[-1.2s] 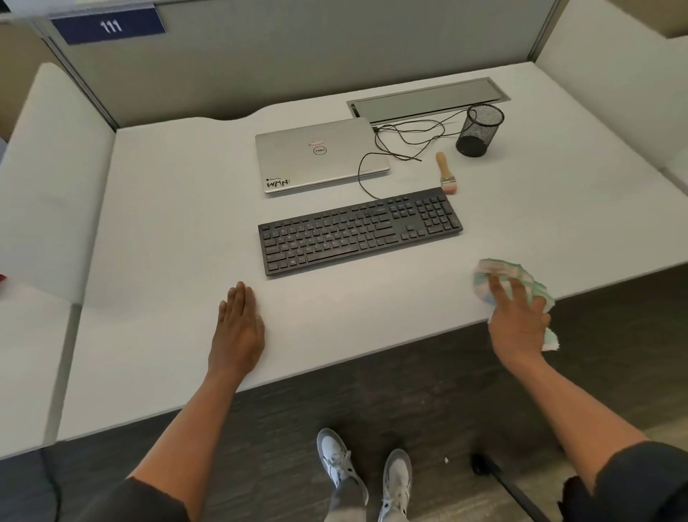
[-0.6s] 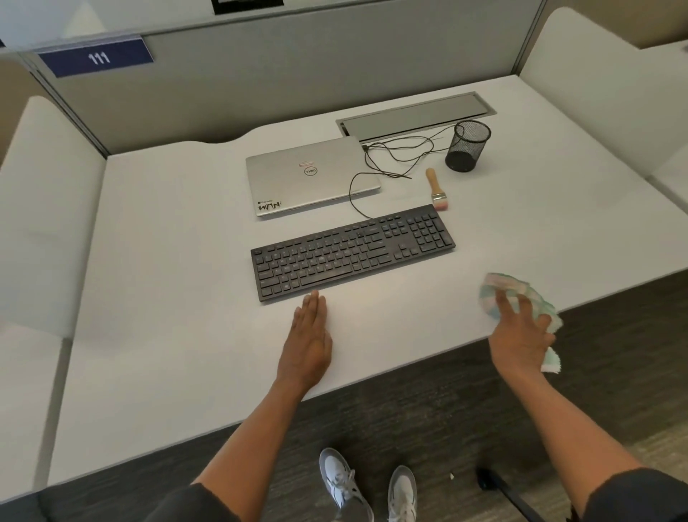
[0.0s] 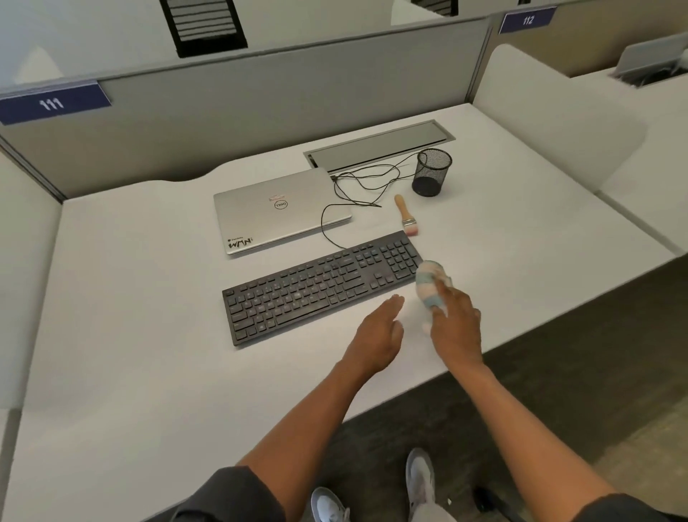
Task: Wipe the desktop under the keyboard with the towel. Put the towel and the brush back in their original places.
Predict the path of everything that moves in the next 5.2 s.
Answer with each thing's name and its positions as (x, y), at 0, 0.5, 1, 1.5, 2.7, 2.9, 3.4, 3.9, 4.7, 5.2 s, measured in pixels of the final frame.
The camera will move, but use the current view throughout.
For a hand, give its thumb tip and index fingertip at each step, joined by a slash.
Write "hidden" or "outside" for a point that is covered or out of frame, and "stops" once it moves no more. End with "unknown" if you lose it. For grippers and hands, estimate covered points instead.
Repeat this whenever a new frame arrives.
green striped towel: (432, 285) (418, 271) (469, 231) (474, 213) (467, 213) (471, 207) stops
wooden-handled paint brush: (405, 215) (405, 215) (405, 215) (405, 215) (405, 215) (405, 215) (400, 208) (400, 216) (424, 139) (435, 148)
left hand: (396, 320)/(398, 294) (434, 274)/(412, 260) (462, 225)/(456, 222) (461, 210)/(444, 198) (444, 211)/(440, 204) (421, 207)/(410, 199) (409, 224)/(395, 209) (400, 209)/(399, 211) (428, 126)/(428, 127) (437, 135)/(434, 137)
right hand: (433, 306)/(438, 277) (430, 266)/(424, 253) (481, 209)/(476, 210) (479, 201)/(484, 194) (468, 202)/(461, 193) (443, 201)/(435, 194) (411, 204)/(408, 208) (403, 203)/(404, 207) (427, 117)/(431, 119) (442, 124)/(444, 124)

